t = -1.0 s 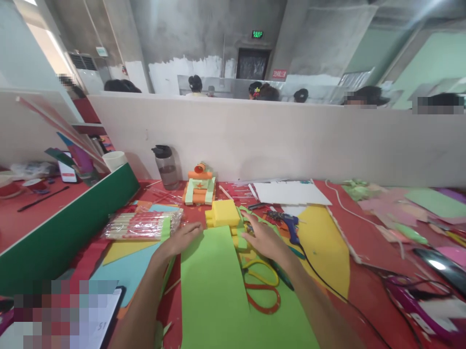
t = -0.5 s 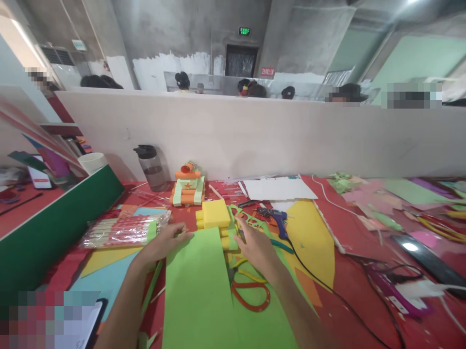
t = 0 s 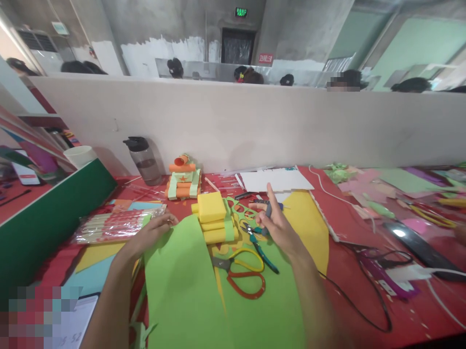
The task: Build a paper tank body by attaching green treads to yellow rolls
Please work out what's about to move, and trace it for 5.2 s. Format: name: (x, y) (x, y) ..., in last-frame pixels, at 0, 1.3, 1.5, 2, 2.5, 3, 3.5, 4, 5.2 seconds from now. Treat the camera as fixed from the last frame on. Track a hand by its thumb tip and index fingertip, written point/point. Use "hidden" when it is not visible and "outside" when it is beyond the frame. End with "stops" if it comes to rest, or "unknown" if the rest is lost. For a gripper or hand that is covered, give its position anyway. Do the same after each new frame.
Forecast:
gray-blue pen: (270, 208) (228, 224) (219, 217) (219, 220) (207, 224) stops
left hand: (172, 224)/(176, 225) (180, 227)/(182, 228) (177, 228)/(180, 231) (184, 226)/(186, 230) (190, 225)/(190, 226) (190, 225)/(191, 224) (190, 225)/(191, 225) (191, 224)/(190, 226) (190, 225)/(191, 230)
right hand: (261, 211)/(270, 185) (214, 224)/(207, 229) (204, 215)/(201, 219) (206, 218)/(204, 223) (197, 225)/(197, 227) stops

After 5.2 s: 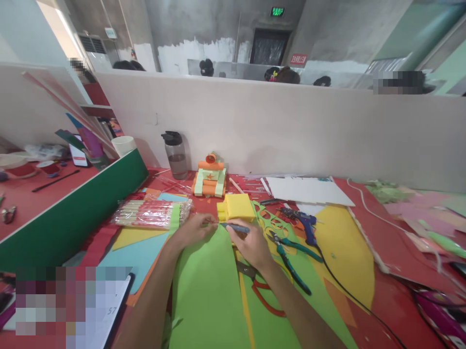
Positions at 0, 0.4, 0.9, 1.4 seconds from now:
gray-blue pen: (235, 227) (236, 228) (252, 225) (312, 209)
right hand: (229, 228)/(225, 225) (230, 229)/(226, 230) (243, 222)/(239, 223) (305, 202)/(299, 200)

